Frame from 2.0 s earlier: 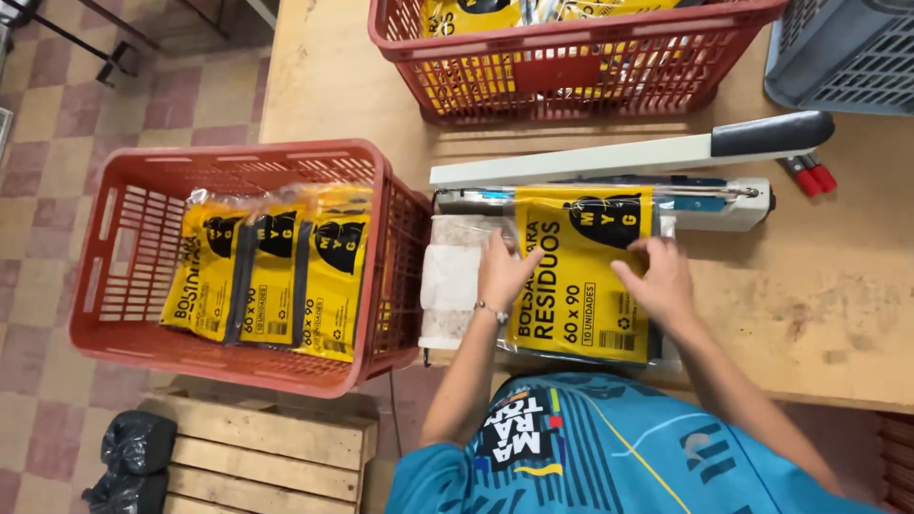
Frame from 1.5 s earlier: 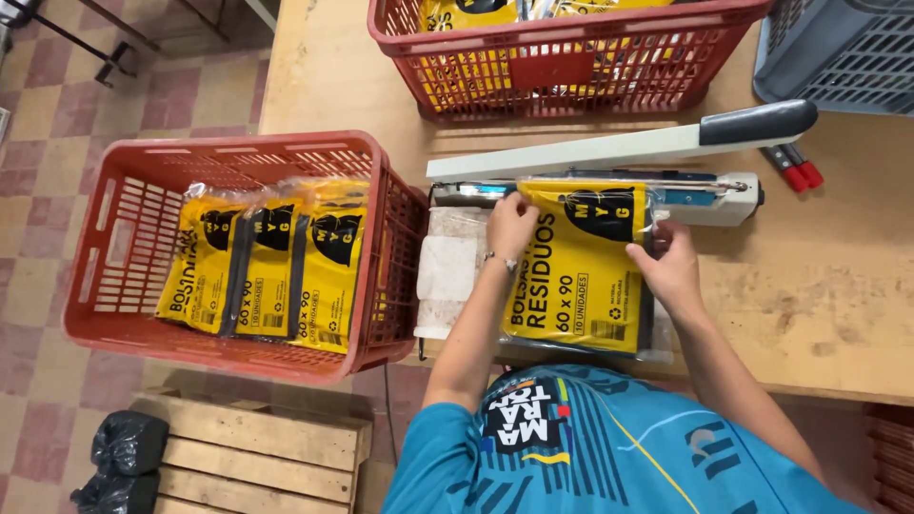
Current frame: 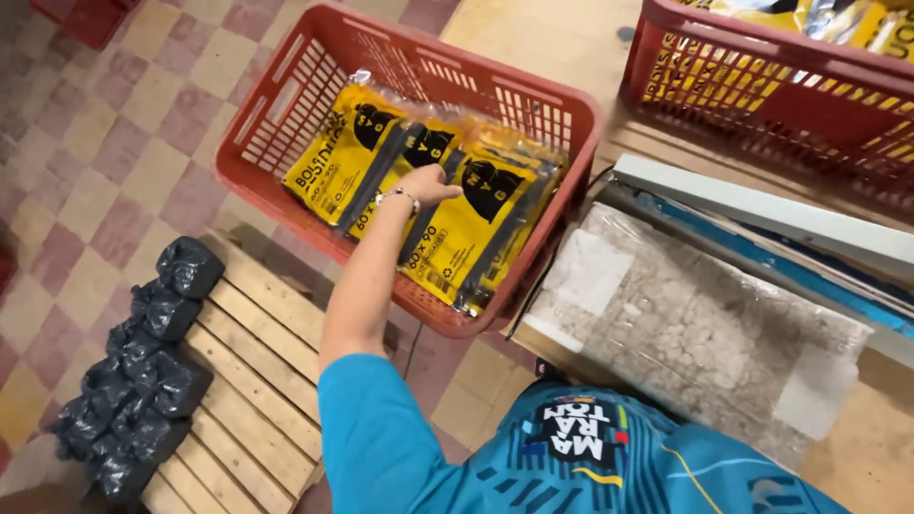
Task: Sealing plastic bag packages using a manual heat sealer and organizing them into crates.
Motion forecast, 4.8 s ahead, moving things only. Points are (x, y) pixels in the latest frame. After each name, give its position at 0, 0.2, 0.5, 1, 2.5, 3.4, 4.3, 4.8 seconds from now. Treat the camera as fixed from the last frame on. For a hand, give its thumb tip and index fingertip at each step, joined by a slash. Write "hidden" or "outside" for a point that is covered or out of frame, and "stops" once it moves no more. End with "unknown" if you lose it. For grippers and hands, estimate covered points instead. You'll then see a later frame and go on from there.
yellow trash bag package: (404, 171) (408, 167) (407, 180) (450, 188) (814, 318) (754, 378) (747, 382) (738, 381)
yellow trash bag package: hidden hidden hidden hidden (661, 342) (696, 357) (719, 363) hidden
left hand: (464, 194)/(446, 189) (446, 182)/(422, 157) (369, 168)/(359, 168) (442, 142)/(425, 145) (723, 315)/(719, 304) (638, 302)/(621, 272) (678, 280)/(675, 286) (686, 283)/(672, 273)

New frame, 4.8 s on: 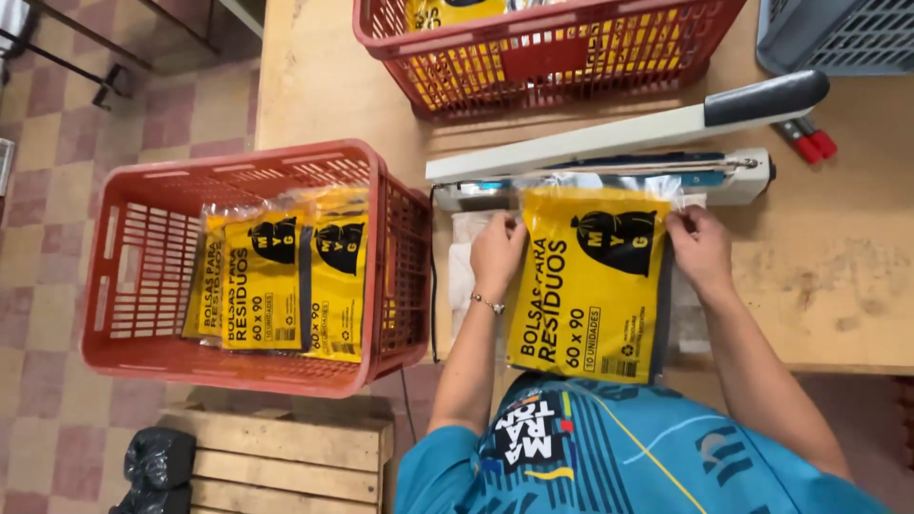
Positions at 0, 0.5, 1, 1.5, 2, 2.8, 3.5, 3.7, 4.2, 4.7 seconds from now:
heat sealer lever arm with black grip: (626, 134) (626, 134) (626, 134) (626, 134) (626, 134) (626, 134) (626, 134) (627, 147) (606, 174) (605, 174)
left hand: (526, 227)/(515, 225) (530, 250)/(507, 227) (525, 217)/(505, 206) (537, 223)/(537, 216) (519, 214)/(504, 212) (498, 200)/(498, 207) (505, 198)/(497, 205) (505, 194)/(496, 203) (510, 204)/(499, 205) (519, 240)/(510, 251)
right hand: (665, 219)/(670, 219) (664, 220)/(667, 220) (664, 200)/(661, 214) (660, 236)/(662, 240) (661, 202)/(666, 195) (659, 195)/(663, 193) (637, 152)/(647, 159) (616, 113)/(635, 118) (605, 139)/(632, 157) (607, 139)/(633, 155)

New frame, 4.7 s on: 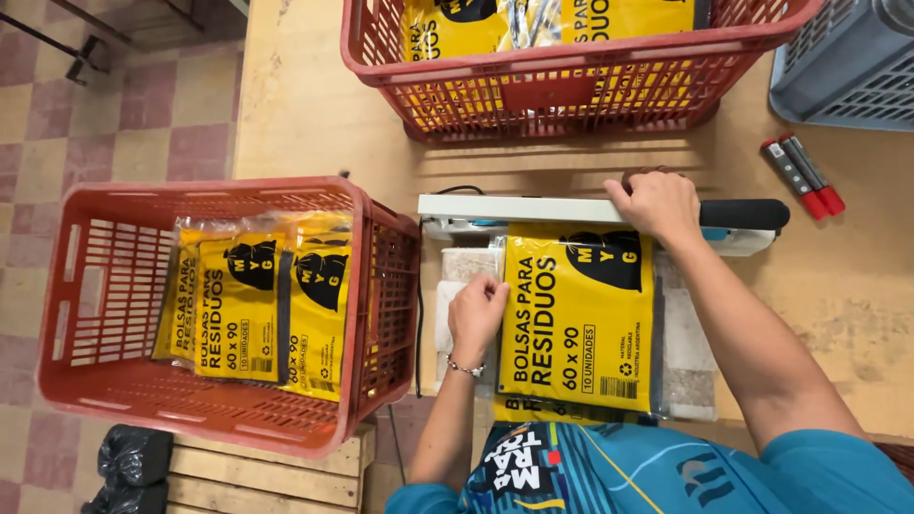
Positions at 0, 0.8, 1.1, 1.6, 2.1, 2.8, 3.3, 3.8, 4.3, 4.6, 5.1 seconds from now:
heat sealer lever arm with black grip: (603, 210) (606, 211) (614, 207) (625, 197) (625, 197) (625, 197) (625, 197) (625, 197) (625, 197) (625, 197) (608, 199)
yellow trash bag package: (578, 314) (582, 309) (584, 302) (577, 301) (530, 235) outside (466, 35) stops
yellow trash bag package: (574, 346) (574, 346) (574, 346) (574, 346) (574, 346) (574, 346) (572, 333) (571, 337) (579, 317) stops
left hand: (511, 286)/(500, 295) (549, 300)/(527, 306) (537, 297)/(524, 297) (525, 333)/(528, 328) (446, 287)/(438, 256) (476, 307)/(471, 280) (503, 282)/(481, 261) (500, 257)/(469, 235) (499, 236)/(486, 239) stops
right hand: (609, 186)/(634, 201) (612, 184)/(634, 197) (618, 171)/(626, 169) (629, 311)/(665, 267) (550, 307)/(559, 274) outside (655, 277)/(661, 284) (642, 259)/(648, 267) (663, 233)/(685, 221) (668, 227)/(687, 217) (596, 176)/(615, 181)

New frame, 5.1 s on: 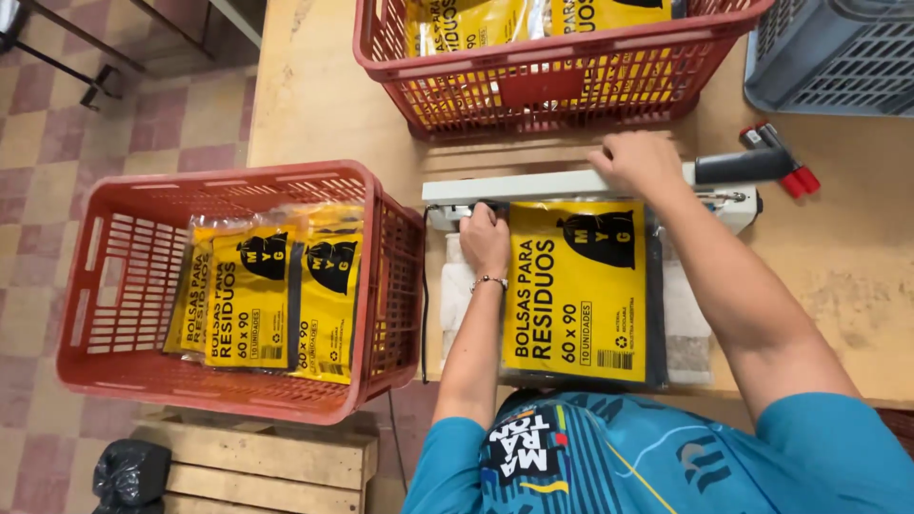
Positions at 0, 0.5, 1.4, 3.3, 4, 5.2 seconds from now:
heat sealer lever arm with black grip: (607, 180) (595, 197) (597, 195) (624, 161) stops
yellow trash bag package: (250, 296) (250, 296) (250, 296) (238, 291) (273, 284) (523, 276)
left hand: (500, 215)/(492, 226) (509, 240)/(499, 237) (538, 257)/(518, 269) (292, 303)/(272, 287) (307, 282)/(308, 281) (426, 377)/(402, 371)
right hand: (595, 157)/(613, 163) (593, 168)/(618, 184) (597, 164)/(618, 180) (559, 139)/(549, 131) (514, 320)/(501, 312) (554, 306)/(565, 217)

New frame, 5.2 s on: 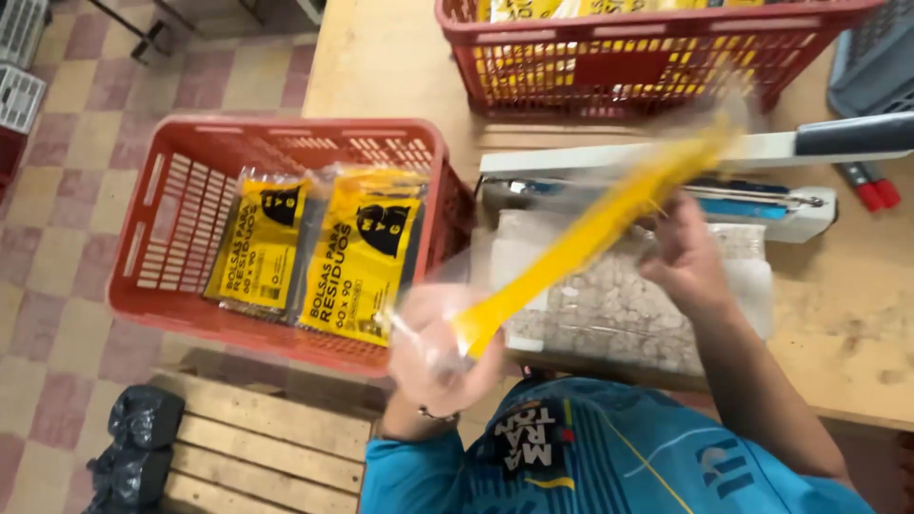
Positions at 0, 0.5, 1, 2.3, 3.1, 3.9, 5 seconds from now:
heat sealer lever arm with black grip: (707, 151) (707, 151) (707, 151) (655, 184) (650, 182) (661, 174) (696, 144)
yellow trash bag package: (600, 236) (640, 294) (624, 278) (626, 284) (626, 275) (626, 275) (613, 276)
yellow trash bag package: (360, 264) (360, 264) (360, 264) (360, 264) (359, 261) (367, 267) (229, 158)
left hand: (510, 314)/(488, 304) (578, 236)/(572, 228) (552, 192)/(539, 198) (555, 195)/(547, 200) (337, 230)/(307, 234) (341, 226)/(322, 235) (240, 220)/(193, 208)
right hand: (625, 271)/(646, 182) (707, 260)/(709, 251) (717, 198)/(723, 200) (659, 149)/(686, 171) (650, 150)/(676, 170) (666, 147)/(678, 151) (656, 262)/(677, 253)

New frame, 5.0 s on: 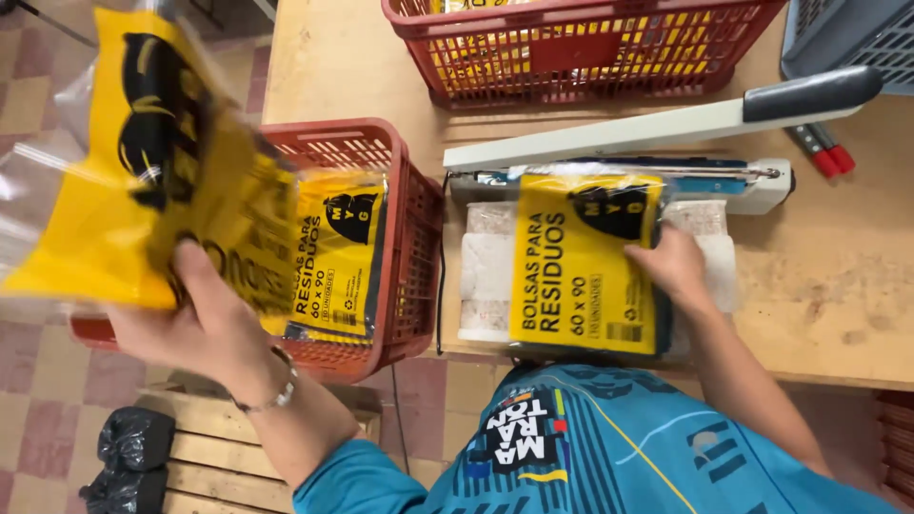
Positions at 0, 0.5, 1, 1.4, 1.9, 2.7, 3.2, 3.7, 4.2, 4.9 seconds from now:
heat sealer lever arm with black grip: (660, 126) (660, 126) (660, 126) (660, 126) (660, 126) (658, 131) (627, 158) (627, 167) (620, 156) (601, 118)
yellow trash bag package: (590, 263) (653, 125) (602, 36) outside hidden hidden hidden hidden hidden hidden
yellow trash bag package: (164, 178) (419, 388) (535, 326) (606, 274) (594, 271) (595, 264) (595, 266) (598, 263) (598, 263) (600, 248)
left hand: (182, 242)/(128, 234) (363, 413)/(286, 380) (484, 351)/(484, 349) (557, 234)/(547, 227) (520, 202)/(508, 194) (511, 192)/(505, 193) (513, 189)/(504, 194) (332, 216)/(326, 220) (305, 240)/(281, 244) (305, 221)/(302, 215)
right hand: (629, 246)/(649, 236) (744, 105)/(766, 82) unknown

